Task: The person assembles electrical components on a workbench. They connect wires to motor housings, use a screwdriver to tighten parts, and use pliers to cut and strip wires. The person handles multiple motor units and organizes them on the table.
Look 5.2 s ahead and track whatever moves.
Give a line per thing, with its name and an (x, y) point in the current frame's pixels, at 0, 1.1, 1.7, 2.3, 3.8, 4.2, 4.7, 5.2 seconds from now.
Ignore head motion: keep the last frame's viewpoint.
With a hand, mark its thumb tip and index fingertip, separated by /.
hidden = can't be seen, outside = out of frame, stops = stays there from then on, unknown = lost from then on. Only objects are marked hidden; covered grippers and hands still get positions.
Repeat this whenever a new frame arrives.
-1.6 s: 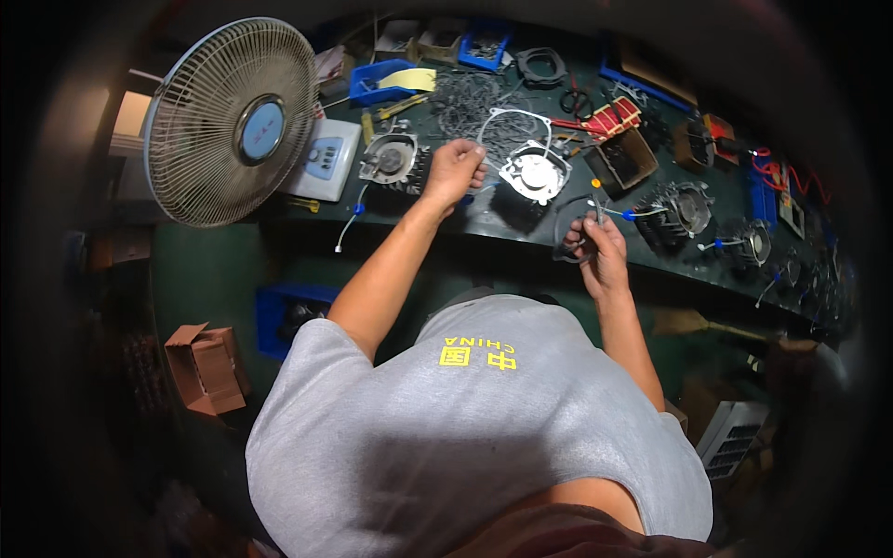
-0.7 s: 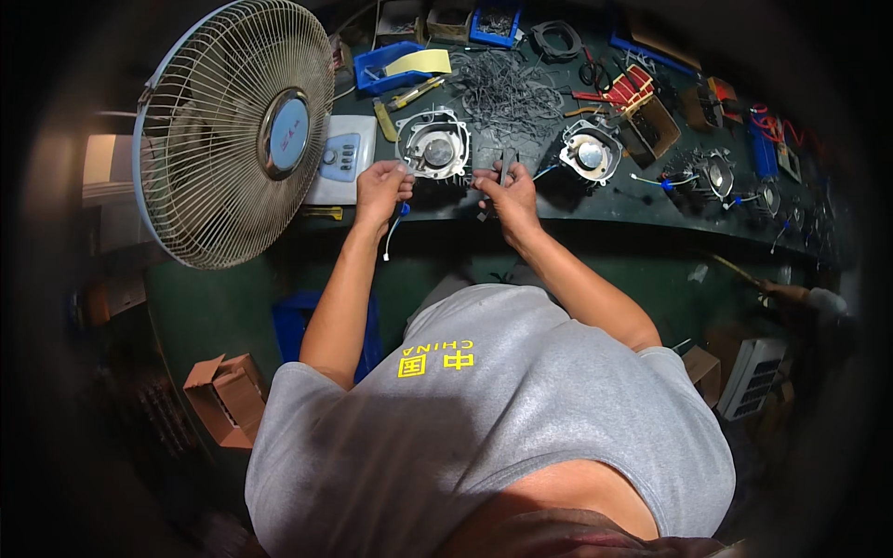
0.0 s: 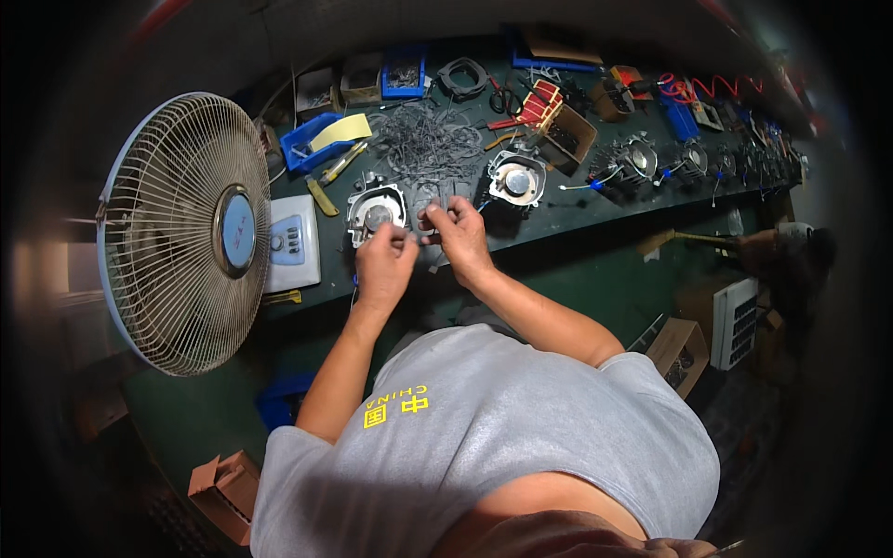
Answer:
thin gray gasket ring: (409, 223) (384, 212) (383, 211) (381, 211) hidden hidden hidden hidden
bunch of dark rubber gaskets: (437, 223) (432, 222) (430, 220) (427, 219) (591, 114) (571, 133) (567, 132) hidden
left hand: (410, 235)/(403, 239) (362, 236)/(360, 237) (364, 234)/(358, 235) (361, 232)/(357, 234) (458, 226)/(453, 226) (455, 239)/(452, 241) (414, 261)/(410, 260) (358, 269)/(354, 261)
right hand: (434, 207)/(436, 206) (411, 235)/(425, 218) (410, 235)/(425, 220) (409, 234)/(423, 219) (566, 130)/(570, 122) (553, 148)/(555, 143) (554, 152)/(559, 138) (577, 144)/(590, 128)

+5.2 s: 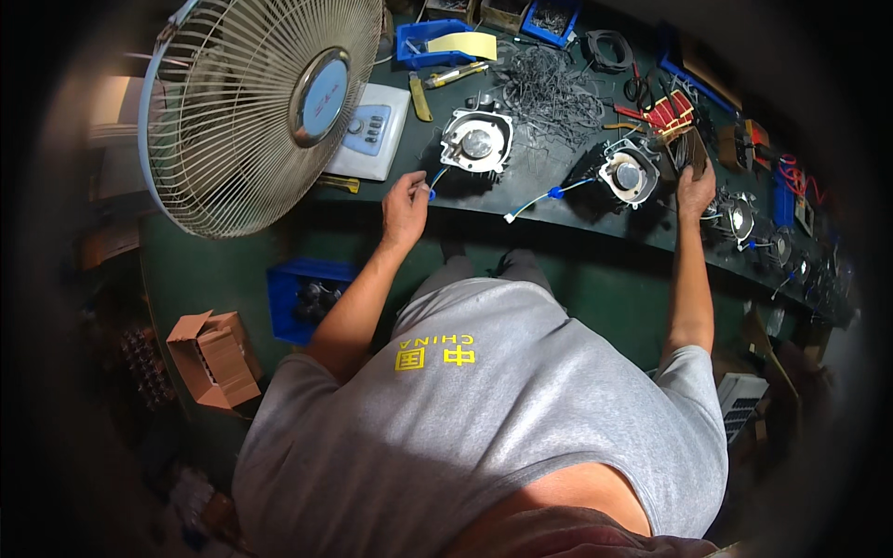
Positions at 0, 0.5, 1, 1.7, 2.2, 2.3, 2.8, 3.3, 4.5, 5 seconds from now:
left hand: (425, 187)/(423, 177) (430, 200)/(432, 190) (423, 202)/(423, 197) (444, 170)/(440, 166) (441, 169)/(436, 163) (437, 174)/(433, 167) (433, 179)/(434, 177) (436, 182)/(426, 173) (438, 185)/(430, 177) (430, 187)/(428, 180)
right hand: (686, 163)/(704, 154) (436, 217)/(432, 216) (418, 223)/(416, 230) (428, 232)/(432, 230) (446, 164)/(458, 157) (469, 104)/(480, 82) (451, 118)/(457, 104) stops

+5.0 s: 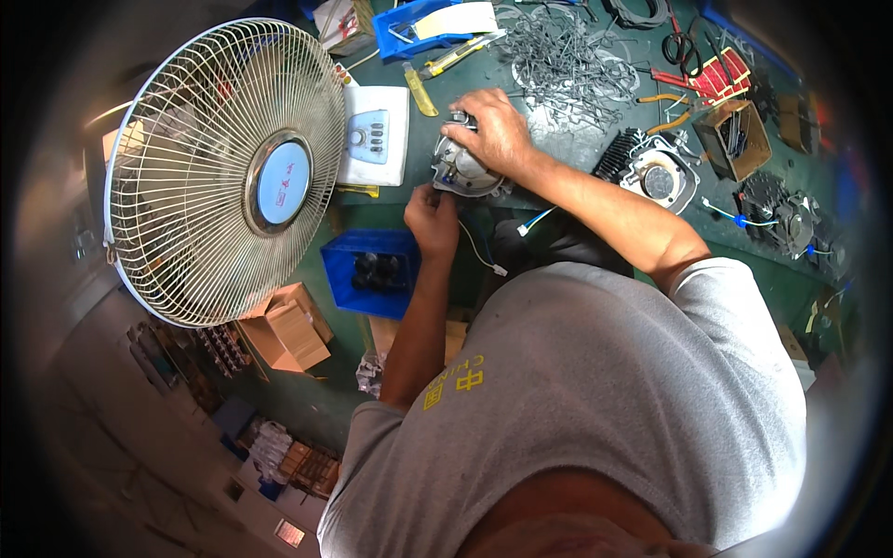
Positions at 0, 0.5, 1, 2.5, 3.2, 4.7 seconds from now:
left hand: (445, 192)/(443, 185) (444, 193)/(448, 190) (456, 192)/(449, 195) (452, 191)/(453, 198) (460, 210)/(476, 220) (586, 205)/(578, 190)
right hand: (447, 129)/(456, 107) (446, 129)/(457, 108) (449, 130)/(462, 107) (449, 129)/(460, 107) (500, 138)/(505, 131) (567, 230)/(559, 236)

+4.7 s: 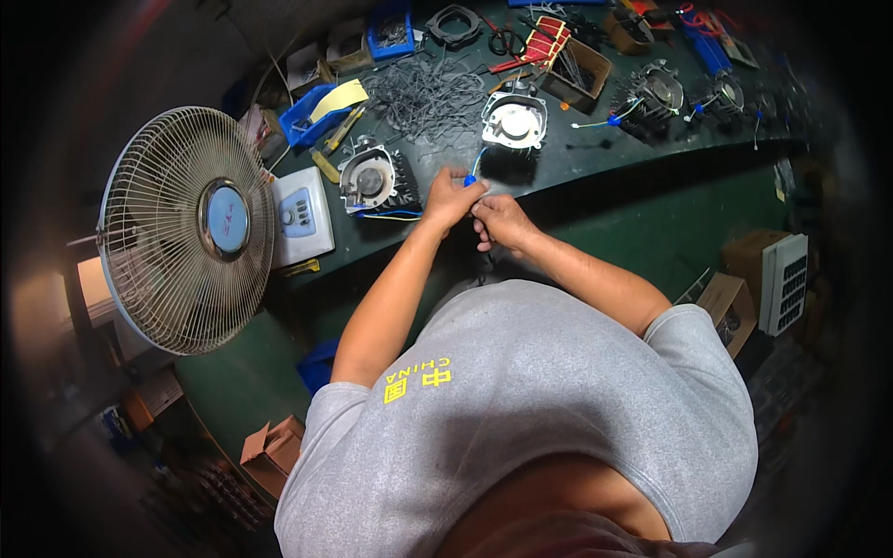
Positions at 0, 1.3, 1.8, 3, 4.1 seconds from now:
left hand: (480, 182)/(470, 179) (491, 157)/(478, 147) (476, 161)/(476, 160) stops
right hand: (473, 208)/(469, 218) (476, 209)/(486, 213) (497, 97)/(501, 75) (492, 106)/(493, 90) (491, 107)/(494, 90)

